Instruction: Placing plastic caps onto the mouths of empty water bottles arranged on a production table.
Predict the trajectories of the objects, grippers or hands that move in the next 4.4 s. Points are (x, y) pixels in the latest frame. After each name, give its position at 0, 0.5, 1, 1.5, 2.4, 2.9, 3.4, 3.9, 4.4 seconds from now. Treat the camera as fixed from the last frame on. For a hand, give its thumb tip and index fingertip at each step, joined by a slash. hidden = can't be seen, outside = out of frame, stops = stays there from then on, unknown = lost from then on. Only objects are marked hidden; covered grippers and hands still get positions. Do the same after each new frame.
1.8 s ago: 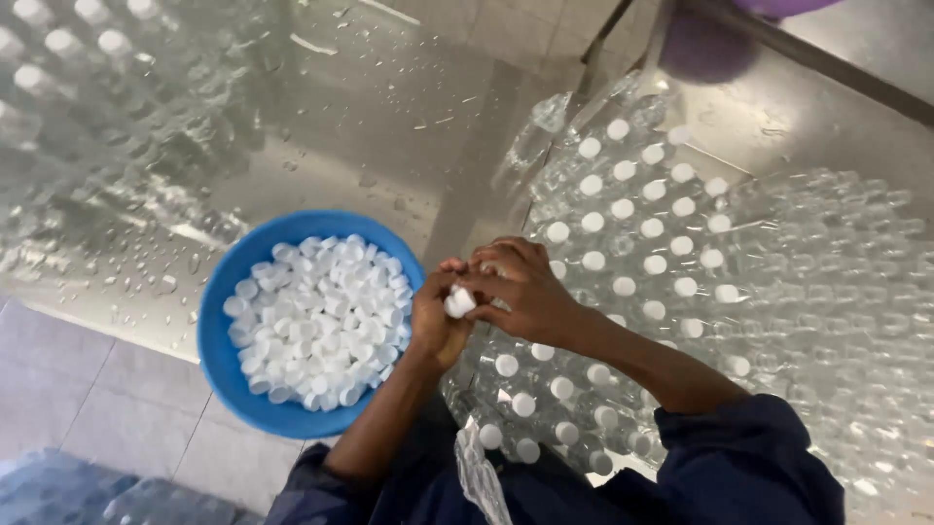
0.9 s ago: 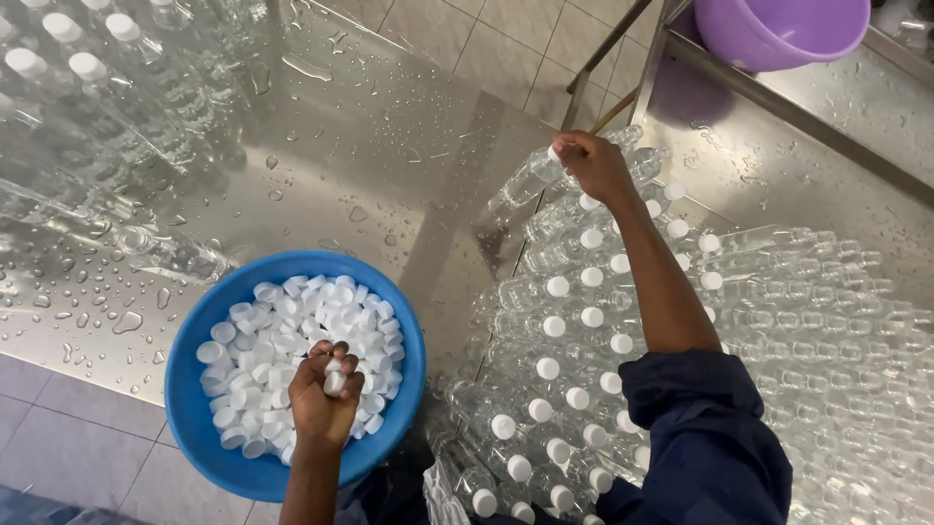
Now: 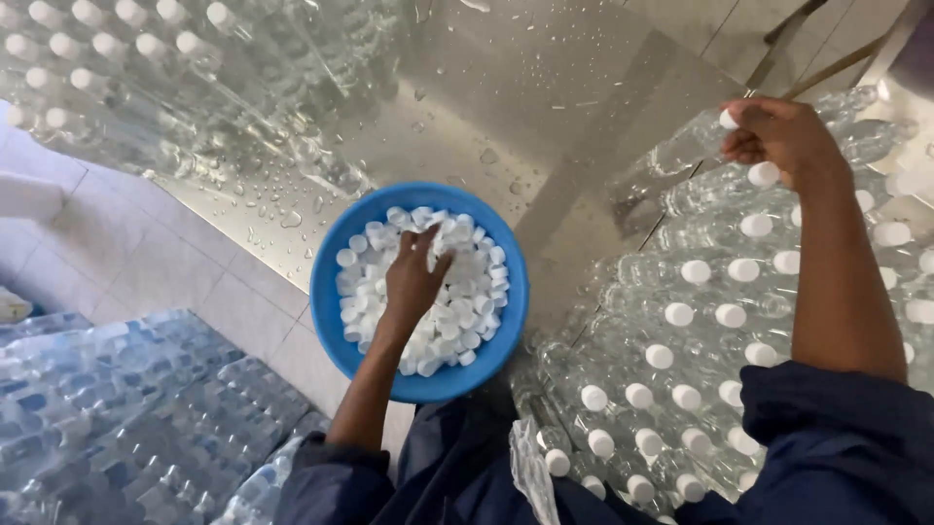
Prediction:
handful of white caps: hidden (467, 234) (472, 284) (462, 289) (444, 291) (446, 286) (441, 284) (449, 287) (552, 294)
white bottle cap: hidden hidden hidden (485, 319) (902, 121) (906, 123) (908, 122) (889, 127) (884, 131)
left hand: (448, 246)/(436, 223) (477, 244)/(465, 223) (457, 262)/(480, 252) (447, 276)/(469, 258) (435, 284)/(445, 272) (435, 277)/(447, 266) (432, 276)/(442, 265) (443, 277)/(454, 266) (540, 276)/(564, 265)
right hand: (734, 107)/(726, 106) (770, 202)/(770, 179) (502, 312)/(502, 264) (490, 300)/(485, 280) (905, 108)/(879, 121) (903, 119)/(879, 113) (906, 97)/(883, 119) (879, 116)/(871, 123) (800, 160)/(830, 124)

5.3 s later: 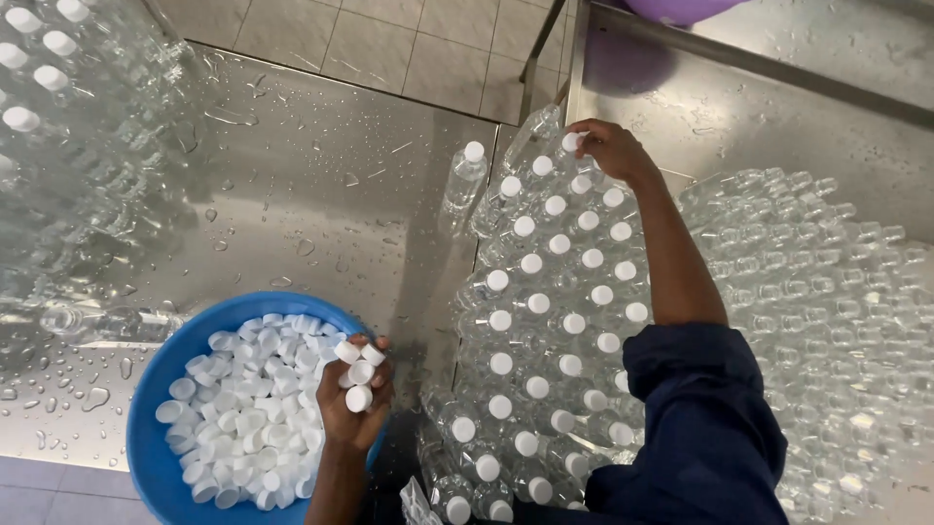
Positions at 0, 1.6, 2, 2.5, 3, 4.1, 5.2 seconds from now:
handful of white caps: (359, 370) (330, 355) (391, 344) (404, 348) (386, 351) (350, 364) (229, 440)
white bottle cap: (571, 141) hidden (579, 121) stops
white bottle cap: hidden hidden (412, 332) (424, 330) (540, 111) (546, 116) (537, 106)
left hand: (348, 360)/(358, 346) (320, 344)/(335, 329) (379, 327)/(398, 315) (392, 327)/(413, 320) (377, 324)/(406, 314) (335, 342)/(361, 327) (238, 441)/(237, 418)

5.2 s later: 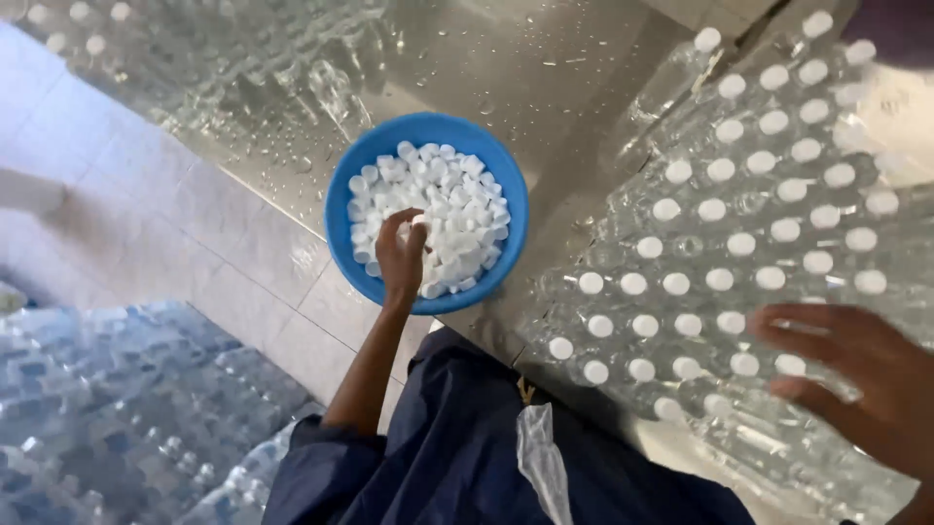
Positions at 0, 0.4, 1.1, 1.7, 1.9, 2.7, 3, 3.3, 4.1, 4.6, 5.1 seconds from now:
blue basin of white caps: (426, 213) (423, 192) (372, 194) (739, 214) (716, 260) (708, 274) stops
handful of white caps: hidden hidden hidden hidden hidden (725, 325) (904, 397) outside (804, 494) (814, 470) (798, 500)
white bottle cap: hidden hidden hidden hidden hidden hidden hidden outside (895, 391) (852, 332) (881, 335)
left hand: (426, 226)/(426, 213) (369, 186)/(348, 157) (286, 282)/(269, 261) (614, 264)/(606, 260) (640, 296)/(626, 258) (735, 336)/(736, 315) outside/(906, 357) (905, 501)/(916, 502) (820, 464)/(829, 477) (822, 450)/(832, 464) (818, 463)/(828, 487)
right hand: (779, 381)/(755, 322) (466, 443)/(460, 418) outside outside outside outside outside outside (860, 332)/(850, 328) (839, 333)/(833, 329) (838, 507)/(831, 476)

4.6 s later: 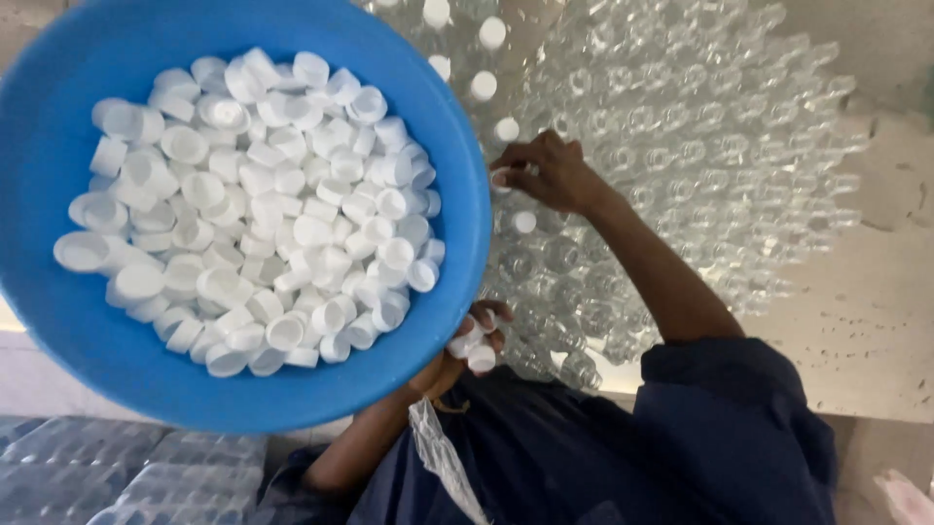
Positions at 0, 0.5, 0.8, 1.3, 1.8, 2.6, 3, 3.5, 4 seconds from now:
handful of white caps: (473, 347) (484, 375) (480, 397) (449, 391) (462, 375) (455, 373) (456, 367) (461, 356) (466, 340)
white bottle cap: hidden (490, 353) (525, 305) (505, 299) (509, 298) (501, 296) stops
left hand: (475, 324)/(490, 332) (486, 333)/(512, 347) (494, 365)/(522, 360) (459, 360)/(488, 348) (460, 343)/(488, 340) (477, 360)/(488, 340) (484, 358)/(492, 338) (490, 354)/(502, 337) (492, 337)/(503, 331)
right hand: (497, 184)/(500, 179) (495, 375)/(487, 346) (514, 319)/(525, 294) (496, 304)/(502, 279) (500, 308)/(501, 287) (515, 348)/(515, 337) (506, 344)/(501, 330) (504, 348)/(500, 325) (522, 335)/(495, 319)

